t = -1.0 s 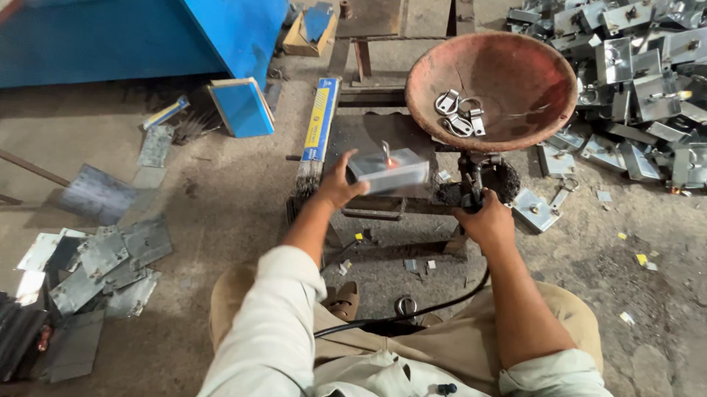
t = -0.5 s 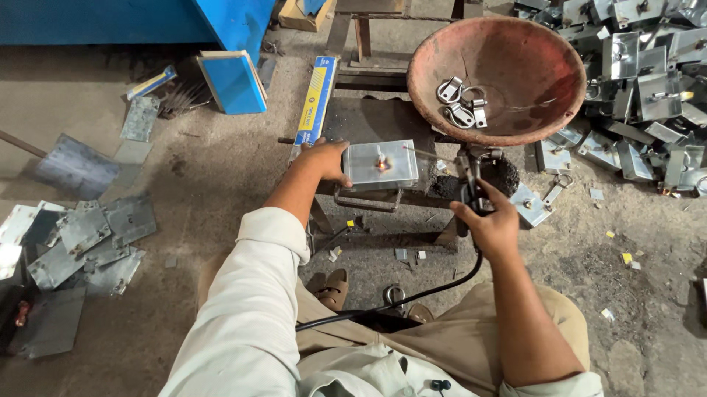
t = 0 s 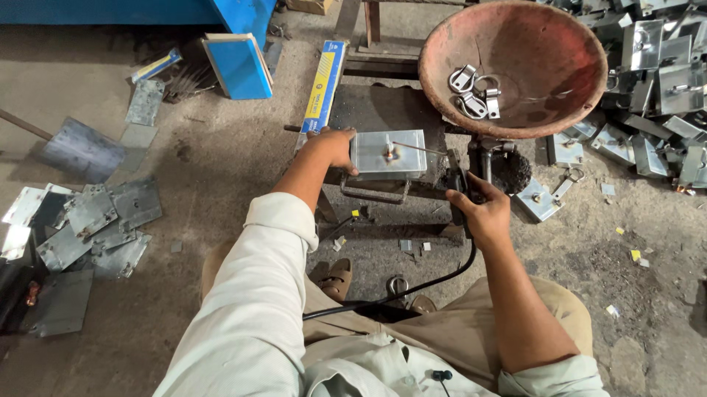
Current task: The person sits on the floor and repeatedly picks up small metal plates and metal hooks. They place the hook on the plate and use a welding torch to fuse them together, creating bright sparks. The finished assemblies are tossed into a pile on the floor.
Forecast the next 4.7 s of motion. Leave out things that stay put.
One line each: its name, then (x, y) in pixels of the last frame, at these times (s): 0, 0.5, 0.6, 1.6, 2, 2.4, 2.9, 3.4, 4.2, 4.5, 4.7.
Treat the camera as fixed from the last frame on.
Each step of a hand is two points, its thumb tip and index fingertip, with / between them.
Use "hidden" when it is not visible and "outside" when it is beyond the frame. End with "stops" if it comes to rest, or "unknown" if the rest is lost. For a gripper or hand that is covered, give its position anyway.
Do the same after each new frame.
black welding torch with cable: (457, 193) (457, 183) (458, 184) (482, 187) (446, 208) (328, 213) (324, 200) (330, 198) (338, 198) (336, 191) (407, 191)
left hand: (354, 177)/(353, 131) (356, 174)/(355, 134) (355, 176)/(356, 134) (368, 170)/(360, 118) (399, 262)/(401, 235) (393, 284)/(410, 250) (406, 283)/(416, 264) (405, 284)/(414, 262) (405, 283)/(417, 262) (404, 282)/(417, 259) (400, 284)/(414, 254)
right hand: (450, 194)/(465, 175) (450, 194)/(454, 176) (451, 193)/(455, 176) (473, 183)/(481, 169) (437, 227)/(452, 189) (331, 235)/(334, 205) (326, 222)/(329, 193) (330, 221)/(336, 194) (338, 220)/(344, 193) (342, 220)/(347, 187) (402, 216)/(419, 186)

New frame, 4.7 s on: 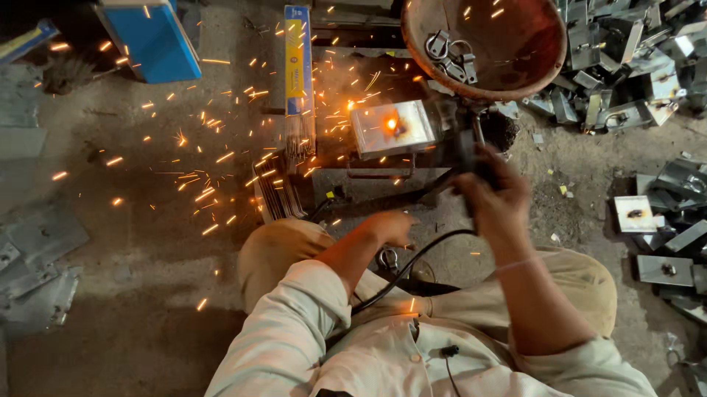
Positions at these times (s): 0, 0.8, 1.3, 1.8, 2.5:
metal plate with hook: (393, 128) (376, 128) (385, 115) (449, 195) outside
black welding torch with cable: (465, 157) (597, 282) (561, 319) (563, 345) (592, 373)
left hand: (416, 250)/(420, 221) (359, 165)/(342, 97) (366, 137)/(375, 77) (469, 207)/(501, 184) (532, 242)/(539, 218)
right hand: (464, 181)/(475, 151) (614, 271)/(594, 267) (576, 301)/(569, 318) (573, 333)/(568, 344) (605, 364)/(593, 369)

